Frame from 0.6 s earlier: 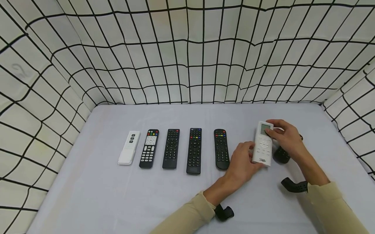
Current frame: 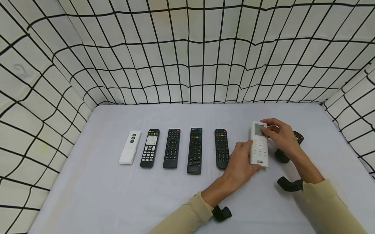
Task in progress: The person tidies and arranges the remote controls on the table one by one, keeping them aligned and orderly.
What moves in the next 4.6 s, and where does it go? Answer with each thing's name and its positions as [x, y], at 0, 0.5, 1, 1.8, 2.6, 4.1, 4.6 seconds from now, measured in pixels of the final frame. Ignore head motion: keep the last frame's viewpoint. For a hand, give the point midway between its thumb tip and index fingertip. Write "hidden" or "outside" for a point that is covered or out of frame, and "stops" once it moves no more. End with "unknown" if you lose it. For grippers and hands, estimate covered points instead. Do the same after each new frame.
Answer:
white remote with display screen: [259, 144] [256, 143] [252, 145] [248, 147] stops
left hand: [249, 153] [247, 152] [243, 155] [240, 155] [239, 157] [242, 157] [253, 152]
right hand: [254, 124] [250, 124] [245, 127] [240, 130] [239, 131] [248, 127] [261, 125]

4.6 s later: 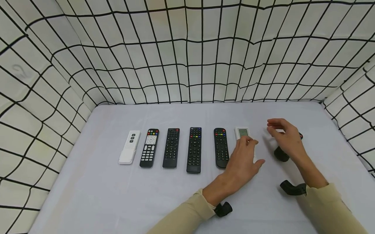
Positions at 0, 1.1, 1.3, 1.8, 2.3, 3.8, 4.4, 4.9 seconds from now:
left hand: [252, 151] [266, 156] [268, 158] [270, 159] [270, 158] [272, 154] stops
right hand: [260, 124] [287, 127] [290, 129] [291, 132] [288, 133] [283, 129] [281, 129] [275, 127]

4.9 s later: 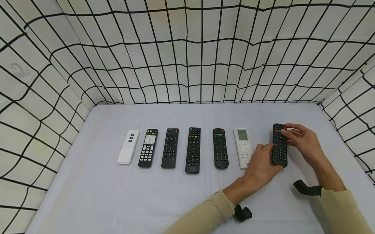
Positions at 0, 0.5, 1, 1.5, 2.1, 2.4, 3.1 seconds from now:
black rounded remote with colored buttons: [279, 145] [276, 144] [272, 145] [271, 146] stops
left hand: [270, 155] [268, 155] [266, 156] [264, 155] stops
right hand: [274, 128] [269, 127] [264, 127] [262, 128] [260, 129] stops

